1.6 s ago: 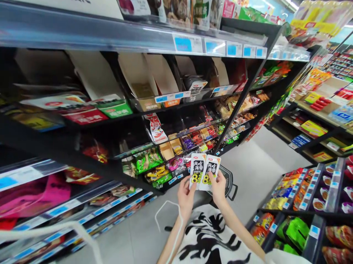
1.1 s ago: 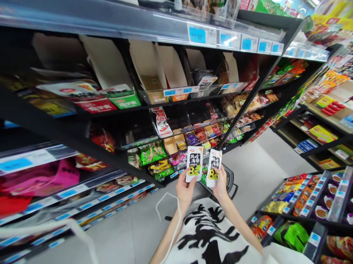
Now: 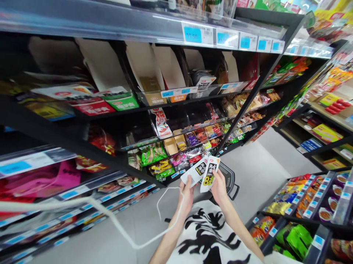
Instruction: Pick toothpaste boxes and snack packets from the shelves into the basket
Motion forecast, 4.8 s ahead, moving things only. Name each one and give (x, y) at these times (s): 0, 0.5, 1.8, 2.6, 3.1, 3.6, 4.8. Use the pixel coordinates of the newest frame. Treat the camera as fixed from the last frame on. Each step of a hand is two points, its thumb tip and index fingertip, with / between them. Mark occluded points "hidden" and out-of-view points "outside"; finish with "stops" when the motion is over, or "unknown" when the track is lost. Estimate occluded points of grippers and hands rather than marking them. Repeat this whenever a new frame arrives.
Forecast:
white and black kelp snack packet: (210, 174) (214, 174) (209, 171) (199, 182) (211, 163) (206, 170) (206, 174)
white and black kelp snack packet: (195, 172) (195, 170) (195, 171) (192, 169) (190, 170) (188, 172) (195, 177)
left hand: (191, 175)/(191, 172) (194, 178)/(189, 175) (196, 181)/(197, 177) (195, 181)/(195, 178) (194, 180)/(189, 176) (194, 184)/(187, 180) (199, 182)/(197, 178)
right hand: (213, 171)/(212, 166) (216, 175)/(216, 169) (210, 181)/(211, 181) (201, 186)/(196, 187) (214, 171)/(216, 171) (206, 180)/(212, 172) (211, 169)/(211, 167)

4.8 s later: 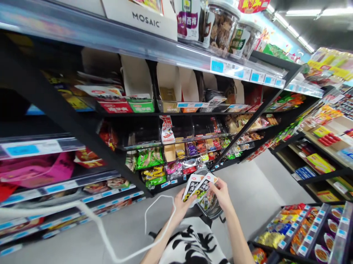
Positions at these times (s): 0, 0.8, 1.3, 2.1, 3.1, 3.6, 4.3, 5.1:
white and black kelp snack packet: (204, 187) (224, 90) hidden hidden hidden hidden hidden hidden
white and black kelp snack packet: (192, 188) (184, 192) (187, 194) (191, 182) (192, 188) (189, 181) (198, 156) hidden
left hand: (196, 194)/(193, 190) (188, 195)/(186, 189) (190, 196)/(189, 191) (196, 196)/(191, 186) (188, 194)/(197, 203) (182, 196)/(189, 185) (185, 193)/(180, 181) (189, 201)/(194, 199)
right hand: (210, 182)/(209, 180) (226, 84)/(229, 83) (224, 87)/(226, 82) (193, 167)/(192, 168) (195, 168)/(199, 173) (196, 161)/(197, 169) (212, 152)/(208, 153) (218, 82)/(216, 75)

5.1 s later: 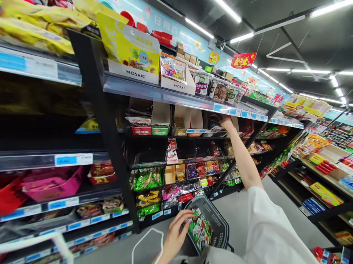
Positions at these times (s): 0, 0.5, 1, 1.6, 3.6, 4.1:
left hand: (190, 220)/(195, 220) (194, 248)/(200, 244) (204, 252)/(208, 249) (209, 247)/(210, 243) (190, 228)/(187, 227) (187, 224)/(186, 223)
right hand: (217, 115)/(216, 111) (223, 162)/(221, 159) (213, 262)/outside (216, 262)/(215, 262) (221, 259)/(223, 261) (220, 260)/(222, 261)

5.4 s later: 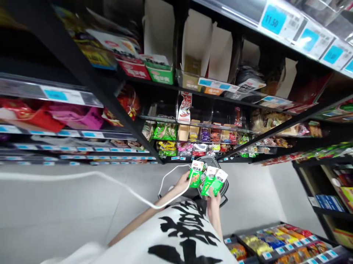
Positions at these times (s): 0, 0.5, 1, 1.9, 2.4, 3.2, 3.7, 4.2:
green and white snack packet: (195, 175) (190, 168) (195, 170) (188, 175) (190, 177) (188, 174) (184, 171) (190, 177)
bunch of green and white snack packets: (214, 183) (217, 173) (198, 172) (211, 179) (205, 181) (215, 183) (208, 182) (210, 183)
left hand: (196, 178)/(196, 173) (191, 173)/(192, 164) (193, 171)/(196, 169) (187, 175)/(188, 167) (190, 177)/(191, 169) (189, 180)/(191, 175) (189, 182)/(184, 170) (187, 177)/(190, 173)
right hand: (212, 187)/(210, 189) (212, 180)/(213, 180) (198, 185)/(194, 181) (211, 185)/(208, 180) (202, 186)/(202, 183) (213, 190)/(213, 189) (206, 189)/(206, 188) (208, 190)/(209, 188)

